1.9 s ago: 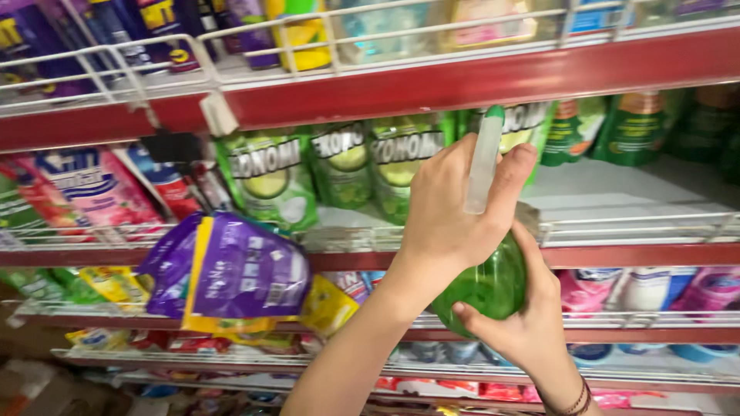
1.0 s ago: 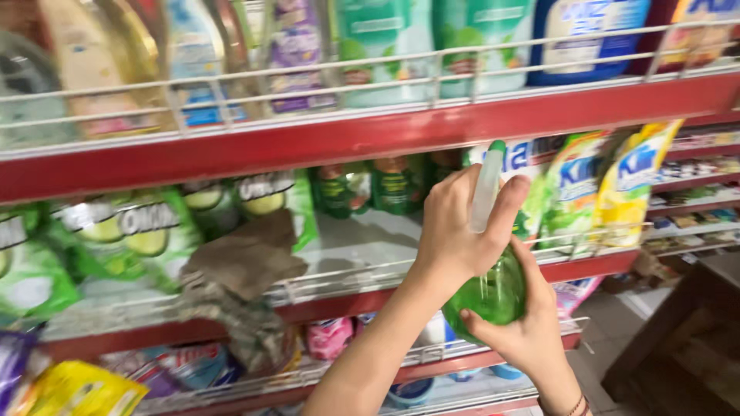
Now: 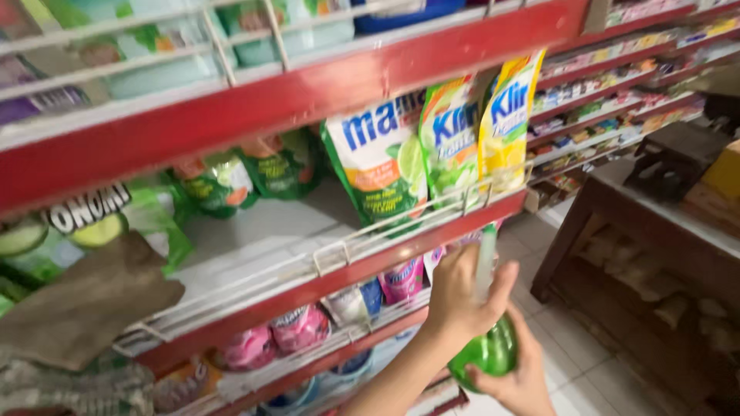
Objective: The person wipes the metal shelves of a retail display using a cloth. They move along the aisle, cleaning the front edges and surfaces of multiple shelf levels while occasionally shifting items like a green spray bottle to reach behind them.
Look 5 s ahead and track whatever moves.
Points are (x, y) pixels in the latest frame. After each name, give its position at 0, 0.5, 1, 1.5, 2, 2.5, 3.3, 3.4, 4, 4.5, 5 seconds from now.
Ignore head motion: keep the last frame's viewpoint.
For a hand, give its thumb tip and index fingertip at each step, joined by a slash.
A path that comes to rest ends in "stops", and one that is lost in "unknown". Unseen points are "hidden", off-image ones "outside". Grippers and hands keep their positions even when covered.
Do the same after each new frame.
green spray bottle: (486, 341) (446, 393) outside outside outside outside outside outside outside outside (420, 382)
left hand: (515, 264)/(499, 258) (439, 329)/(430, 325) (309, 396)/(305, 387) outside outside outside outside outside (462, 372)/(464, 377) (484, 390)/(473, 364) outside
right hand: (471, 368)/(497, 300) outside/(450, 352) outside/(348, 401) outside outside outside outside outside outside/(465, 405) outside/(479, 401) (446, 413)/(502, 388)

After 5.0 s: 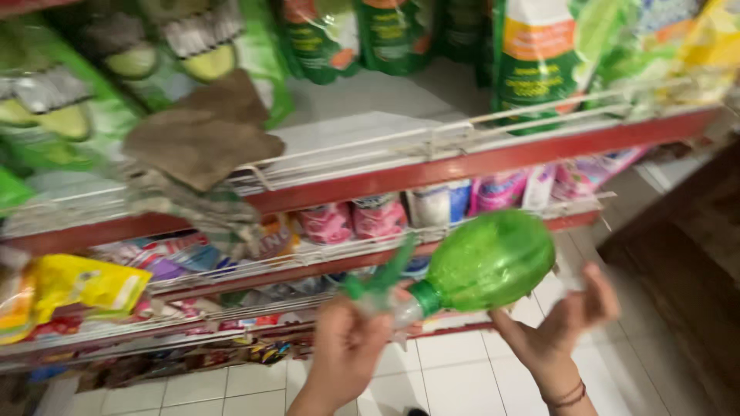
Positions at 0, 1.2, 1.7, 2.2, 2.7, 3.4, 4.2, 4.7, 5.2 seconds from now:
green spray bottle: (474, 268) (365, 91) stops
brown cloth: (202, 136) (202, 136) (232, 133) (243, 221) (234, 268) outside outside outside outside
green checkered rag: (197, 210) (197, 210) (108, 192) outside stops
left hand: (392, 316)/(396, 298) (185, 264)/(156, 243) (171, 245)/(145, 207) (18, 326)/(64, 294) (101, 275)/(147, 236) outside (72, 37)/outside outside (127, 42)/outside
right hand: (494, 299)/(570, 287) (211, 249)/(170, 221) (140, 125)/(144, 130) (126, 101)/(137, 86) (89, 302)/(4, 307) (30, 291)/outside (17, 92)/outside (5, 97)/outside (185, 63)/(170, 35)

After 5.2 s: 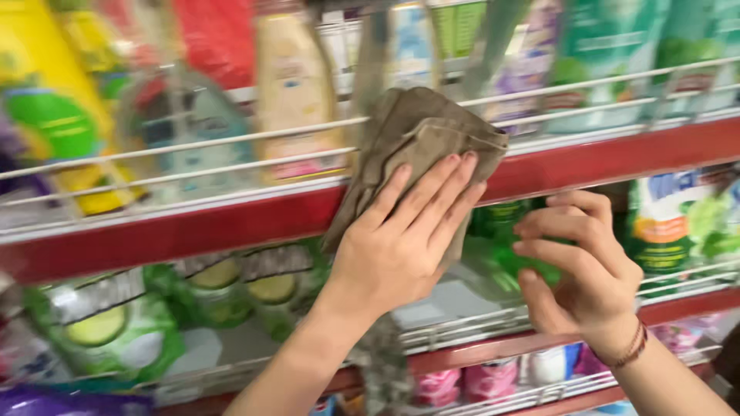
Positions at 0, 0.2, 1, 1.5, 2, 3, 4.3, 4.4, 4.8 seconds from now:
brown cloth: (416, 162) (521, 137) outside outside (645, 127) (51, 301) (168, 236) (108, 256) (273, 216)
left hand: (444, 238)/(476, 174) (540, 221)/(591, 159) outside outside (665, 206)/(701, 162) (158, 331)/(77, 282) (211, 271)/(193, 244) (162, 283)/(133, 264) (351, 235)/(316, 200)
right hand: (525, 258)/(528, 243) (635, 265)/(639, 251) outside outside outside (392, 202)/(383, 172) (422, 209)/(424, 202) (423, 204)/(425, 198) (415, 214)/(426, 186)

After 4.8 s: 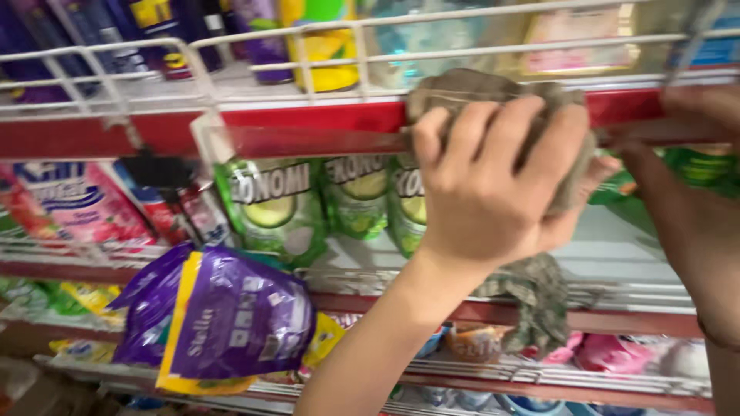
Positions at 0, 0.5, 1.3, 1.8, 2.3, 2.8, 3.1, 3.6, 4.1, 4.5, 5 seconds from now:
brown cloth: (503, 121) outside outside outside outside outside outside (524, 163) (221, 162) (439, 289) (346, 308)
green checkered rag: (530, 298) (530, 298) (530, 298) (530, 298) (530, 298) (530, 298) (530, 298) (530, 298) (530, 298) (530, 298) (535, 270)
left hand: (606, 163)/(578, 110) outside outside outside outside outside outside (547, 229)/(571, 147) (283, 206)/(224, 139) (471, 342)/(490, 312) (377, 345)/(380, 309)
right hand: (647, 159)/(673, 127) outside outside outside outside outside outside outside (477, 290)/(478, 204) (504, 356)/(499, 332) (557, 335)/(569, 294)

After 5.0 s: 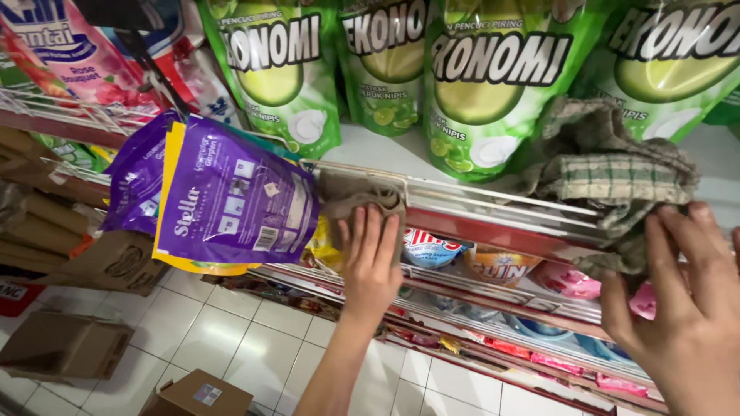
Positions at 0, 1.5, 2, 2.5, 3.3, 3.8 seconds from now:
brown cloth: (364, 208) outside outside outside outside outside
green checkered rag: (613, 185) (613, 244) stops
left hand: (395, 249)/(401, 213) outside outside outside outside outside
right hand: (613, 266)/(650, 220) outside outside outside outside outside

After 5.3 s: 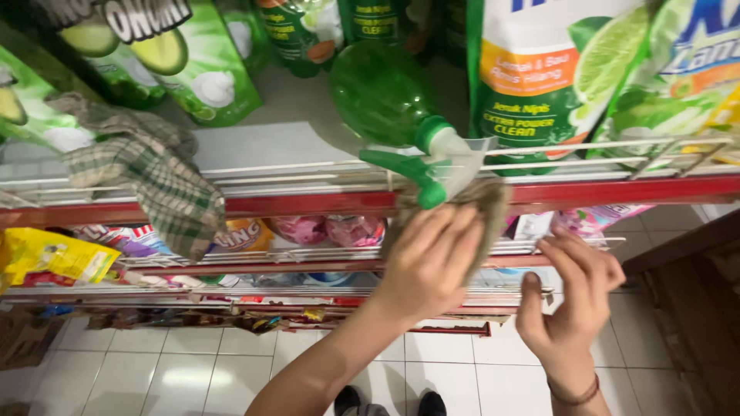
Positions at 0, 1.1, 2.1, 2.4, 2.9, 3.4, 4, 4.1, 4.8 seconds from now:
brown cloth: (453, 220) (338, 218) (428, 262) (529, 263) (561, 266) (309, 279) (120, 287) (166, 290) (112, 292)
left hand: (467, 251)/(473, 216) (354, 252)/(357, 218) (441, 290)/(461, 270) (534, 293)/(560, 274) (554, 287)/(572, 268) (333, 298)/(336, 278) (157, 302)/(122, 277) (187, 294)/(164, 277) (125, 309)/(83, 305)
right hand: (533, 270)/(544, 243) (499, 300)/(503, 280) (501, 325)/(497, 304) (534, 336)/(533, 314) (549, 348)/(548, 326) (402, 345)/(393, 327) (230, 345)/(219, 334) (213, 343)/(202, 332) (200, 328)/(195, 315)

